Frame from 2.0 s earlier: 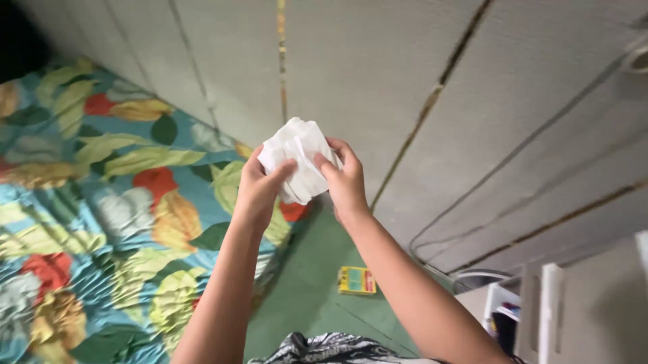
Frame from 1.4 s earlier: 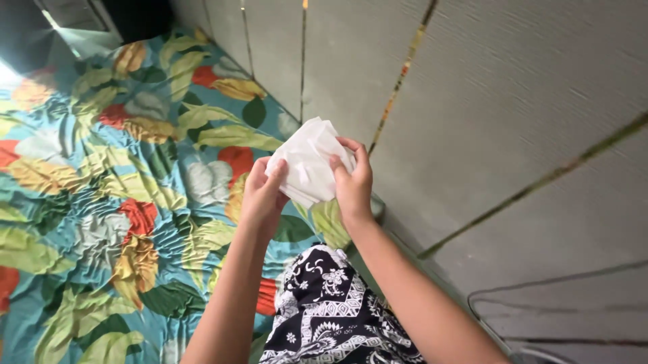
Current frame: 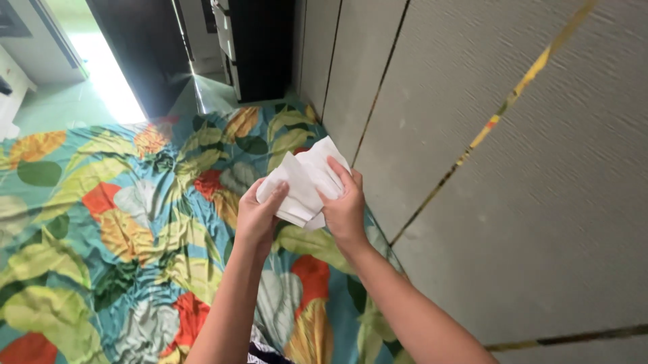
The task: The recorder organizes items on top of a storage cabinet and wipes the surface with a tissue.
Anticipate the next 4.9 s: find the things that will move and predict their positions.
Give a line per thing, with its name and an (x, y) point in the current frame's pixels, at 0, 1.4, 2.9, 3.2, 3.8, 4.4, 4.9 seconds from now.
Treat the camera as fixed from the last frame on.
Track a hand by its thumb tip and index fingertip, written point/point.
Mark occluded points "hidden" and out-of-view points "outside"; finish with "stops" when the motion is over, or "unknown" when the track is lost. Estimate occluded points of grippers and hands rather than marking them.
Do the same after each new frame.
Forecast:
white tissue: (304, 185) (224, 66) outside outside outside outside outside
left hand: (283, 183)/(284, 178) (207, 56)/(211, 62) outside outside outside outside outside
right hand: (316, 190)/(327, 157) (239, 58)/(238, 59) outside outside outside outside outside

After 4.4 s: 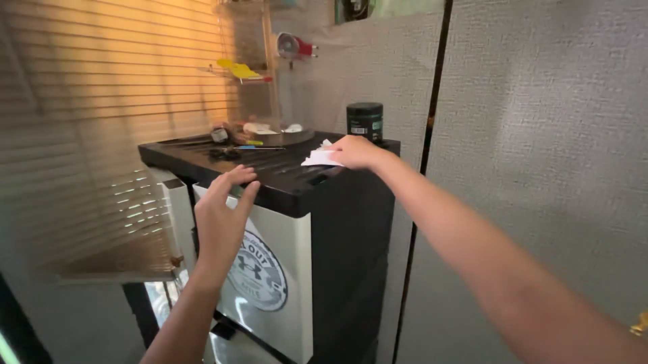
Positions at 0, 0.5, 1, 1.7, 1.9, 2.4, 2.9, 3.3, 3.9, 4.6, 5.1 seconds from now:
white tissue: (323, 156) (299, 167) (303, 164) (305, 163) (284, 177) (307, 166) (287, 181) (299, 171) (320, 170) (332, 154) (290, 163)
left hand: (254, 181)/(248, 173) (257, 179)/(250, 181) (238, 171)/(246, 167) (236, 169)/(242, 172) (232, 168)/(243, 171) (222, 160)/(238, 162) (221, 165)/(236, 172) (218, 168)/(229, 176) (229, 171)/(230, 178) (237, 157)/(249, 144) (227, 150)/(243, 135)
right hand: (331, 156)/(324, 151) (310, 170)/(307, 170) (314, 167)/(302, 163) (314, 168)/(307, 162) (298, 180)/(284, 172) (317, 167)/(308, 166) (300, 182)/(287, 172) (309, 174)/(301, 168) (329, 173)/(324, 169) (339, 158)/(337, 154) (300, 166)/(291, 161)

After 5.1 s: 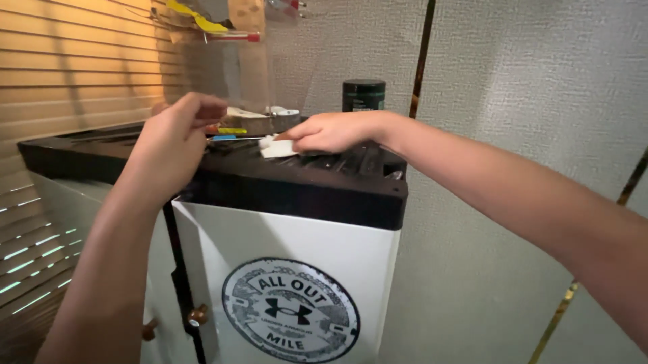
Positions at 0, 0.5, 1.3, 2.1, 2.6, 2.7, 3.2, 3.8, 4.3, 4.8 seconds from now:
white tissue: (277, 147) (292, 161) (329, 146) (337, 143) (316, 159) (311, 164) (331, 147) (326, 164) (405, 106) (390, 104)
left hand: (197, 130)/(220, 108) (204, 147)/(227, 129) (235, 153)/(242, 134) (236, 154)/(245, 136) (239, 154)/(248, 136) (238, 154)/(247, 136) (234, 153)/(245, 136) (248, 147)/(254, 116) (334, 92)/(320, 71) (348, 95)/(328, 77)
right hand: (297, 150)/(276, 144) (312, 161)/(291, 151) (338, 148)/(328, 143) (349, 142)/(336, 140) (334, 157)/(316, 155) (330, 164)/(313, 160) (341, 148)/(326, 147) (347, 161)/(329, 155) (408, 95)/(396, 88) (391, 95)/(382, 93)

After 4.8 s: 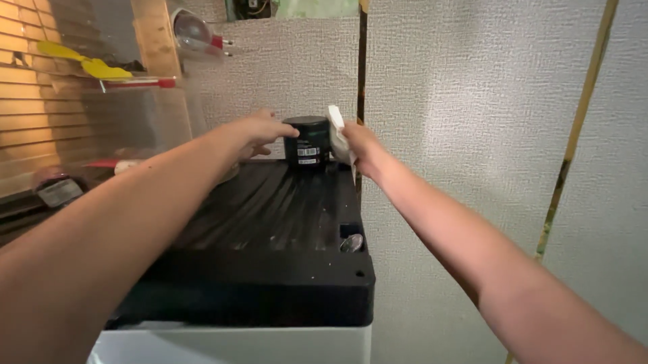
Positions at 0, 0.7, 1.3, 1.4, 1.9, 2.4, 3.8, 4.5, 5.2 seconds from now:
white tissue: (340, 138) (320, 144) (300, 190) (290, 203) (289, 235) (300, 185) (303, 163) (339, 194) (328, 171)
black jar with green-striped label: (306, 142) (278, 163) (197, 198) (196, 201) (182, 210) (193, 202) (234, 189) (250, 186) (251, 188)
left hand: (295, 133)/(272, 115) (283, 147)/(262, 138) (209, 172)/(159, 141) (207, 174)/(155, 148) (189, 181)/(165, 171) (201, 175)/(159, 158) (238, 180)/(185, 156) (251, 177)/(190, 155) (252, 176)/(200, 157)
right hand: (340, 129)/(331, 127) (320, 138)/(308, 134) (315, 193)/(303, 186) (303, 206)/(295, 201) (319, 242)/(292, 230) (315, 186)/(306, 180) (315, 165)/(308, 160) (360, 189)/(335, 186) (342, 166)/(330, 168)

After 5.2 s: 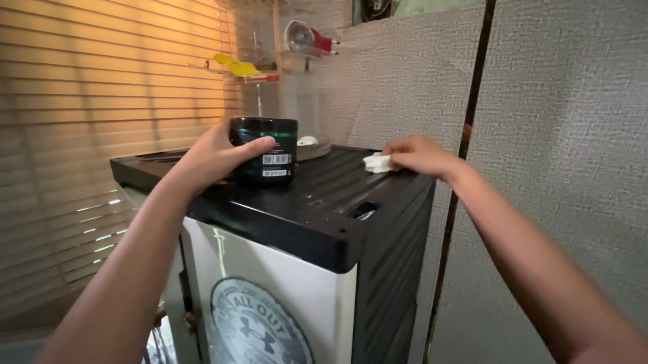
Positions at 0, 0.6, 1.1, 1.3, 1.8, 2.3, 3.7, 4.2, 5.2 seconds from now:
white tissue: (379, 163) (314, 198) (376, 156) (363, 159) (292, 181) (326, 184) (291, 172) (364, 156) (345, 182)
black jar with green-striped label: (264, 152) (258, 147) (241, 135) (239, 136) (242, 134) (245, 137) (224, 132) stops
left hand: (270, 144)/(252, 127) (268, 135)/(244, 131) (254, 122)/(231, 114) (255, 121)/(228, 109) (257, 122)/(233, 116) (259, 125)/(230, 115) (241, 115)/(206, 101) (242, 117)/(211, 100) (246, 118)/(215, 100)
right hand: (392, 160)/(384, 161) (335, 203)/(319, 196) (387, 153)/(389, 151) (368, 160)/(360, 158) (304, 180)/(289, 177) (334, 183)/(327, 179) (300, 179)/(289, 169) (356, 147)/(342, 140) (345, 176)/(334, 172)

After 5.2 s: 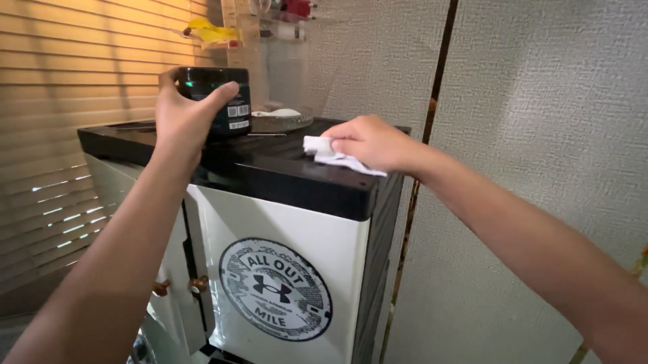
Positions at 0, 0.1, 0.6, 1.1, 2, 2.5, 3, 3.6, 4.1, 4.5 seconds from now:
white tissue: (334, 155) (326, 164) (344, 146) (366, 139) (405, 115) (402, 115) (343, 127) (305, 142) (316, 144) (323, 141)
black jar with green-striped label: (217, 102) (216, 103) (223, 106) (252, 106) (345, 115) (358, 108) stops
small dark bottle with pink cap: hidden hidden hidden hidden (187, 114) (187, 114) (187, 114) (205, 120) (193, 116) (196, 98)
left hand: (234, 88)/(196, 69) (235, 88)/(195, 69) (240, 93)/(201, 72) (265, 96)/(224, 77) (351, 104)/(340, 98) (333, 99)/(324, 103) (177, 93)/(165, 89) (214, 110)/(199, 106) (202, 114)/(198, 107) (198, 115)/(181, 71)
right hand: (335, 148)/(322, 146) (326, 156)/(310, 150) (346, 142)/(338, 137) (363, 122)/(349, 114) (409, 98)/(403, 92) (410, 96)/(403, 89) (332, 103)/(315, 93) (298, 133)/(288, 127) (309, 137)/(301, 129) (314, 130)/(310, 122)

